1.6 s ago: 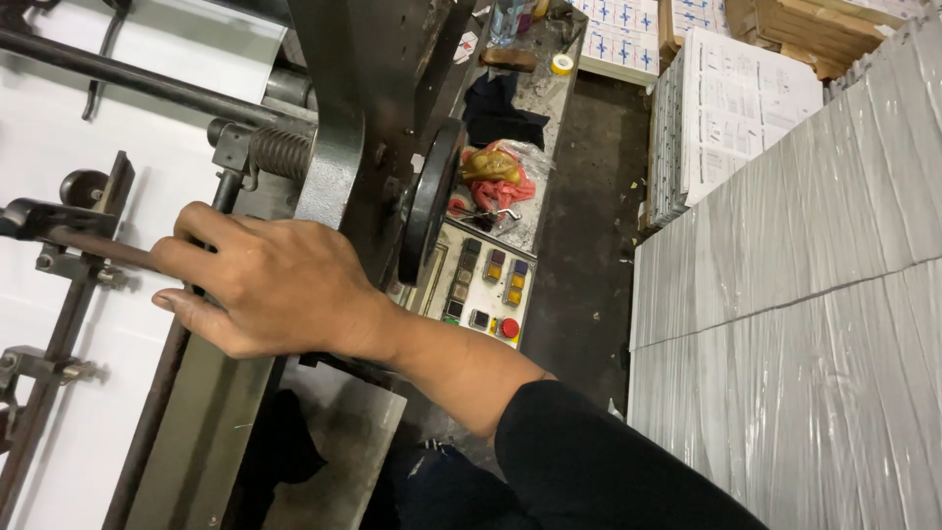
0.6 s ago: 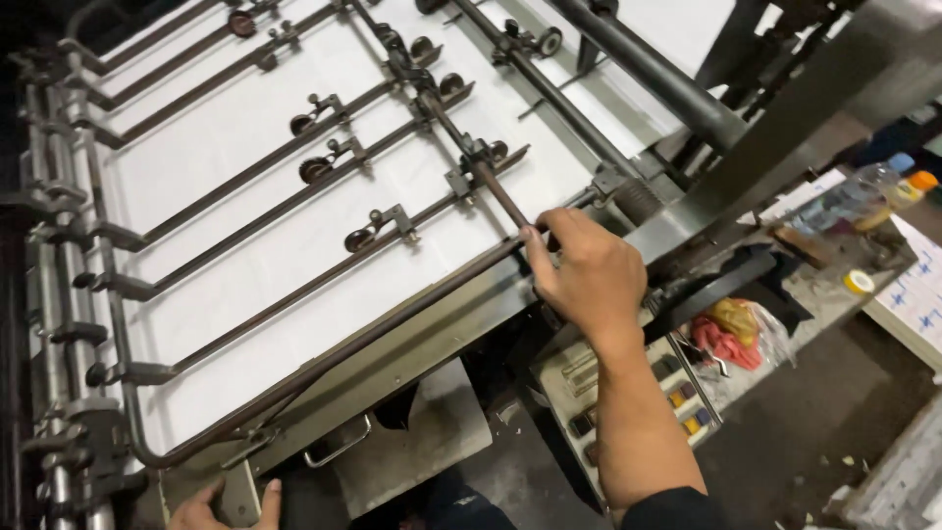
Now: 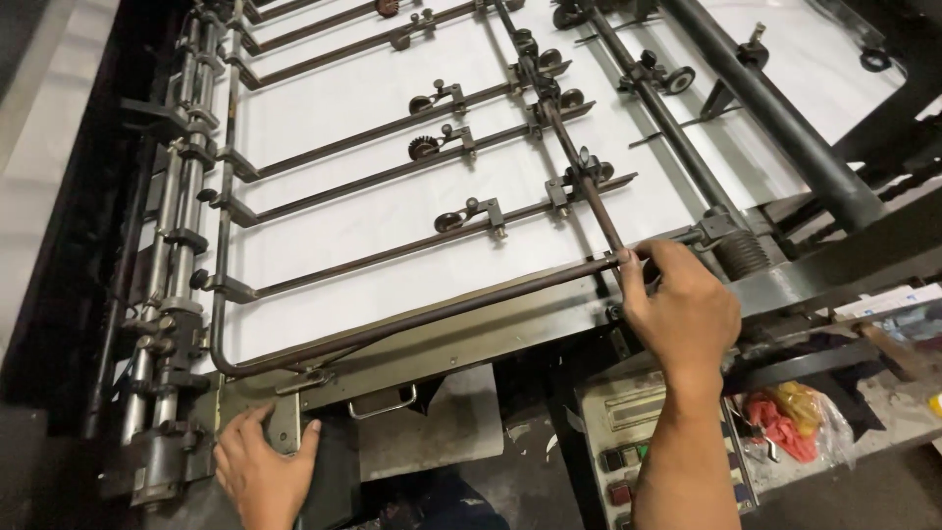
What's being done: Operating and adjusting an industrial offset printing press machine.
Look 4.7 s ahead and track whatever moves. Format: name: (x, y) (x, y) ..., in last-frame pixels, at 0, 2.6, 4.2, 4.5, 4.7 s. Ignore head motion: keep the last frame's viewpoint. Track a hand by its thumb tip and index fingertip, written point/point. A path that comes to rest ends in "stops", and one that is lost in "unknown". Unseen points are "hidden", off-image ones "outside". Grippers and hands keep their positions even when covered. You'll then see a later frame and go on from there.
left hand: (314, 428)/(266, 411) (299, 443)/(247, 426) stops

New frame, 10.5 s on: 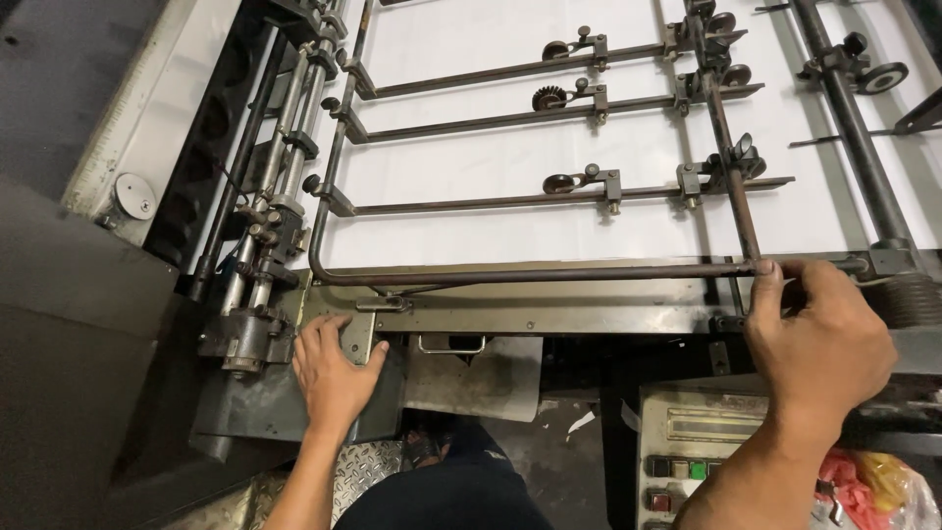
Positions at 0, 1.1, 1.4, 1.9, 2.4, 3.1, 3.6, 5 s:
right hand: (779, 272)/(785, 282) (776, 274)/(785, 282) (777, 278)/(783, 281) (779, 272)/(788, 280) (781, 282)/(786, 281) (782, 281)/(788, 282) (782, 268)/(791, 275) (810, 258)/(823, 271)

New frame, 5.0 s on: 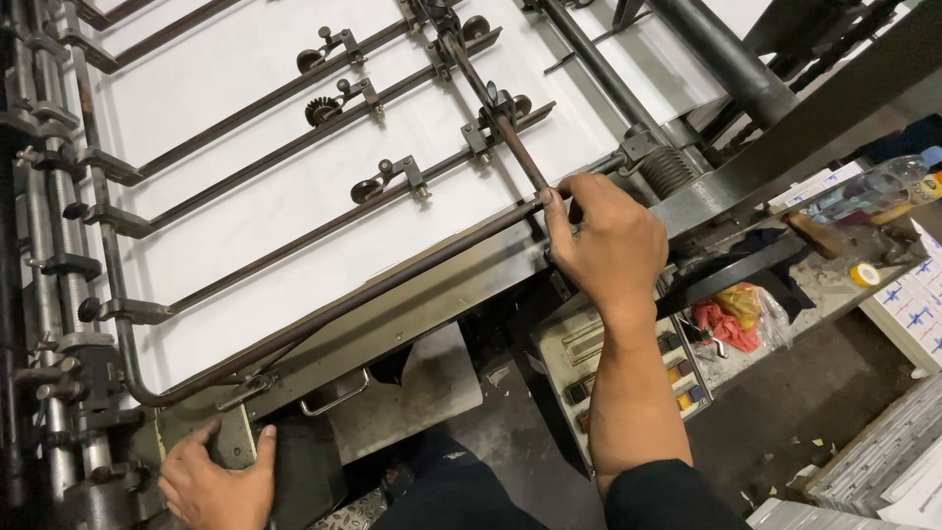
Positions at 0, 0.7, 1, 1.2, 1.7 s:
right hand: (549, 192)/(565, 197) (525, 228)/(539, 191) stops

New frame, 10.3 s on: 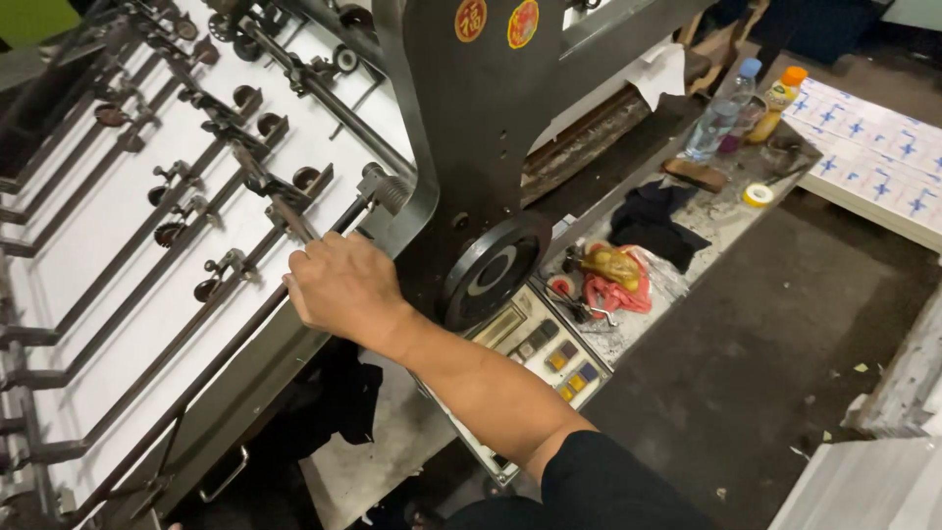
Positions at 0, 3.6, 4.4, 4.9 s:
right hand: (289, 280)/(307, 278) (361, 274)/(388, 272) (355, 267)/(388, 265) (344, 273)/(380, 277)

